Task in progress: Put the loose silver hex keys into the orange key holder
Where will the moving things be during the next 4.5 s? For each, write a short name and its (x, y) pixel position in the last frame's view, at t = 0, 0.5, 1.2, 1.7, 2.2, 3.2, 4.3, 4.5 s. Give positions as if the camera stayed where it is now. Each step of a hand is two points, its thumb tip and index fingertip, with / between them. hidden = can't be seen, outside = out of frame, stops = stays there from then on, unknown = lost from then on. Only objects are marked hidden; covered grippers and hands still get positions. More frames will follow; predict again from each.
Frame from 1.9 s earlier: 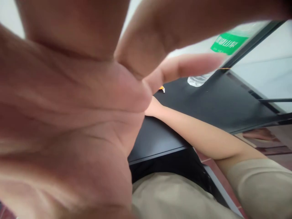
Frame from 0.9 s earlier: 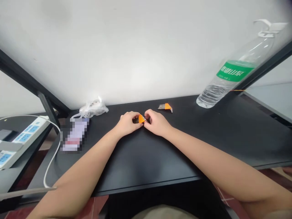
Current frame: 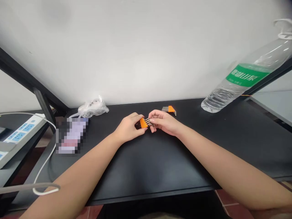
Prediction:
orange hex key holder: (143, 123) (142, 126) (138, 124) (138, 120) (147, 124) (135, 116) (137, 117) (137, 118)
left hand: (145, 129)/(146, 123) (144, 131)/(144, 126) (141, 128)/(140, 123) (139, 124)/(140, 112) (147, 130)/(148, 120) (136, 121)/(136, 112) (140, 123)/(137, 114) (139, 123)/(137, 114)
right hand: (150, 121)/(149, 119) (154, 127)/(152, 123) (160, 121)/(157, 120) (154, 129)/(155, 127) (149, 122)/(147, 124) (158, 118)/(160, 120) (158, 125)/(157, 126) (160, 123)/(158, 125)

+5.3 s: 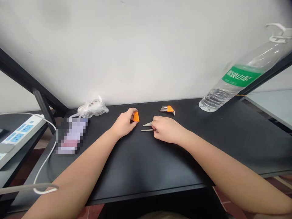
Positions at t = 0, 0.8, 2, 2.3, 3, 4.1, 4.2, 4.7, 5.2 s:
orange hex key holder: (136, 117) (138, 118) (139, 119) (139, 119) (139, 119) (141, 123) (141, 122) (140, 123) (138, 120)
largest silver hex key: (148, 130) (149, 120) (142, 126) (140, 125) (142, 124) (144, 129) (144, 129) (142, 129) (140, 127)
large silver hex key: hidden hidden hidden (149, 127) (148, 119) (145, 125) (145, 125) hidden hidden
left hand: (136, 122)/(137, 113) (139, 124)/(138, 114) (140, 126)/(141, 114) (137, 124)/(142, 111) (140, 124)/(141, 117) (143, 129)/(143, 122) (142, 129)/(142, 122) (140, 128)/(143, 120) (137, 126)/(141, 116)
right hand: (157, 131)/(158, 132) (157, 118)/(154, 121) (153, 124)/(152, 125) (157, 128)/(157, 131) (156, 118)/(153, 122) (151, 128)/(149, 132) (151, 128)/(148, 131) (155, 126)/(156, 128) (159, 126)/(159, 128)

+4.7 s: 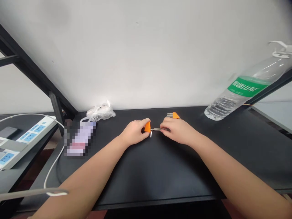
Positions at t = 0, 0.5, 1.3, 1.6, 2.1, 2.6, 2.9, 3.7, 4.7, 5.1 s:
medium silver hex key: hidden (158, 132) (156, 126) (155, 125) (156, 125) (154, 128) (154, 129) hidden hidden hidden
medium silver hex key: hidden hidden hidden hidden hidden hidden hidden (158, 132) (155, 125) (152, 125)
left hand: (148, 133)/(151, 125) (145, 130)/(149, 121) (148, 132)/(150, 125) (149, 132)/(149, 124) (149, 132)/(150, 125) (151, 134)/(150, 128) (151, 134)/(149, 129) (147, 129)/(149, 119) (151, 132)/(152, 123) (151, 131)/(152, 123)
right hand: (163, 131)/(163, 133) (166, 132)/(166, 134) (163, 126)/(163, 130) (164, 125)/(163, 128) (165, 124)/(161, 128) (160, 130)/(154, 131) (154, 134)/(152, 129) (165, 133)/(166, 135) (162, 126)/(158, 128) (163, 126)/(158, 127)

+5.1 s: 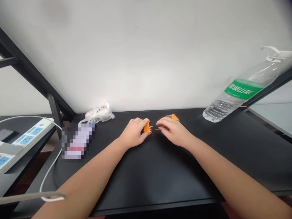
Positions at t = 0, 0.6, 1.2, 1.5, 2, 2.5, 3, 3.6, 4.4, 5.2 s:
orange hex key holder: (147, 128) (147, 126) (147, 126) (148, 128) (148, 128) (151, 131) (149, 129) (149, 129) (150, 130) (153, 130)
left hand: (150, 132)/(151, 125) (150, 131)/(150, 122) (150, 132)/(150, 122) (151, 133)/(151, 122) (151, 134)/(151, 124) (154, 136)/(156, 128) (150, 133)/(153, 124) (149, 133)/(152, 123) (150, 135)/(153, 125) (158, 138)/(158, 123)
right hand: (162, 128)/(158, 128) (165, 130)/(165, 133) (166, 127)/(164, 130) (163, 128)/(159, 129) (163, 129)/(159, 131) (156, 132)/(156, 130) (162, 128)/(164, 132) (164, 134)/(164, 135) (163, 129)/(159, 131) (158, 125)/(158, 130)

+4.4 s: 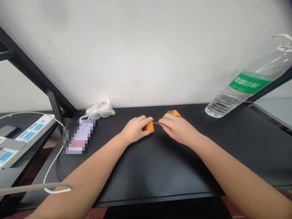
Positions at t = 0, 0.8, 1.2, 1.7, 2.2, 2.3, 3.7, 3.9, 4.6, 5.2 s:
left hand: (150, 131)/(154, 121) (159, 134)/(159, 119) (155, 132)/(159, 119) (150, 128)/(154, 117) (151, 130)/(153, 119) (152, 131)/(154, 119) (153, 133)/(155, 122) stops
right hand: (163, 126)/(160, 128) (158, 121)/(158, 126) (157, 122)/(159, 127) (168, 127)/(168, 128) (165, 125)/(164, 126) (165, 125)/(163, 127) (166, 125)/(163, 129) (166, 125)/(163, 129) (166, 127)/(164, 130) (164, 125)/(161, 128)

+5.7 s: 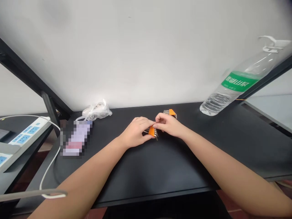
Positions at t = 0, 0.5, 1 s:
orange hex key holder: (152, 131) (137, 118) (133, 115)
orange holder with hex key set: (172, 113) (167, 114) (148, 126)
left hand: (154, 137)/(157, 126) (138, 120)/(137, 111) (148, 131)/(146, 123)
right hand: (153, 126)/(158, 125) (171, 120)/(169, 117) (153, 130)/(156, 131)

